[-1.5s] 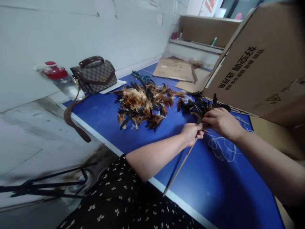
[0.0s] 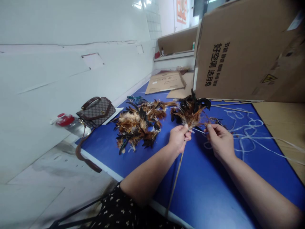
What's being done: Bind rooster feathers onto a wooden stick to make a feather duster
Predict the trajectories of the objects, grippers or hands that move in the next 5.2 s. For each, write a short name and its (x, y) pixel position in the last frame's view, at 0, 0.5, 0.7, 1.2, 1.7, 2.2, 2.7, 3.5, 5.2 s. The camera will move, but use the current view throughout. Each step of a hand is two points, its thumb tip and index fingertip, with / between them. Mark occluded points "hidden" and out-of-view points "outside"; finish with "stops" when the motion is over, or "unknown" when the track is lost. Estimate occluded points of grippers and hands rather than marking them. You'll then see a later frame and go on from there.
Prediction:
feather duster on wooden stick: (189, 123) (187, 123) (187, 123) (190, 124) (196, 126) (198, 125) (198, 126) (216, 150) (190, 121)
white binding string: (242, 135) (222, 149) (222, 149) (241, 137) (241, 136) (243, 136) (243, 136) (239, 157) (240, 141)
left hand: (190, 122)/(188, 130) (188, 123)/(186, 127) (188, 124)/(187, 128) (193, 124)/(189, 131) (197, 126)/(192, 134) (202, 129)/(196, 134) (199, 130)/(196, 133) (207, 151)/(208, 154) (191, 124)/(186, 127)
right hand: (206, 124)/(205, 129) (230, 115)/(229, 122) (236, 115)/(231, 122) (198, 128)/(199, 132) (193, 132)/(199, 139) (196, 130)/(200, 137) (195, 129)/(200, 135) (207, 139)/(205, 144) (193, 127)/(199, 136)

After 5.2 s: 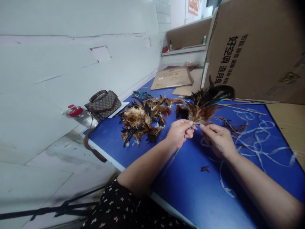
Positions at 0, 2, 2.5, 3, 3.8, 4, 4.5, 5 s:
feather duster on wooden stick: (196, 119) (203, 152) (167, 107) (172, 105) (195, 116) (192, 118) (190, 119) (193, 116)
white binding string: (250, 143) (224, 155) (236, 131) (234, 138) (251, 139) (256, 139) (255, 138) (228, 137)
left hand: (198, 121)/(192, 125) (192, 153)/(197, 153) (169, 111)/(165, 115) (174, 109)/(171, 110) (197, 120)/(193, 123) (194, 122)/(190, 124) (191, 123)/(187, 124) (185, 119)/(188, 122)
right hand: (200, 125)/(205, 135) (207, 123)/(212, 125) (235, 114)/(246, 121) (219, 116)/(219, 117) unknown

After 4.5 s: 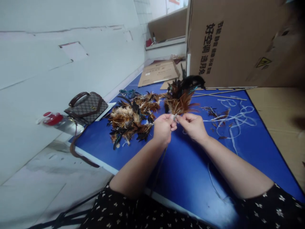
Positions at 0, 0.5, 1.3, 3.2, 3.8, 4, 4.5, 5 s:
feather duster on wooden stick: (175, 111) (179, 108) (180, 109) (200, 104) (186, 110) (186, 108) (185, 107) (182, 106)
white binding string: (234, 122) (211, 125) (214, 125) (227, 121) (223, 122) (225, 122) (225, 122) (227, 124)
left hand: (177, 115)/(173, 117) (172, 113)/(176, 114) (177, 114)/(179, 114) (193, 144)/(193, 142) (187, 124)/(189, 128) (187, 122)/(187, 127) (189, 121)/(188, 126) (191, 121)/(182, 126)
right hand: (176, 115)/(183, 126) (176, 116)/(180, 125) (177, 113)/(178, 120) (197, 103)/(209, 111) (185, 113)/(193, 117) (185, 112)/(190, 115) (186, 110)/(192, 116) (182, 109)/(185, 116)

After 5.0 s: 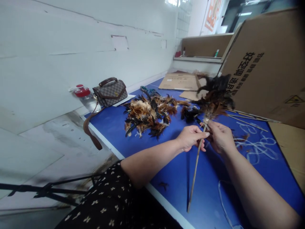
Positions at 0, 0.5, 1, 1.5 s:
left hand: (215, 132)/(202, 135) (214, 132)/(206, 137) (216, 135)/(211, 141) (219, 137)/(203, 139)

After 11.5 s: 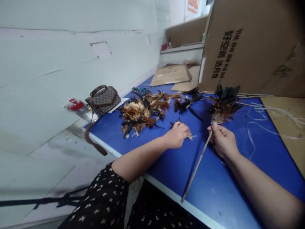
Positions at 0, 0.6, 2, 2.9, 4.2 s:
white binding string: (255, 124) (253, 126) (263, 127) (259, 124) (254, 126)
small bunch of brown and black feathers: (183, 129) (185, 126) (201, 131) stops
left hand: (185, 137)/(192, 135) (183, 130)/(178, 130) (214, 121)/(205, 126) (211, 128)/(208, 124) (210, 131)/(210, 126)

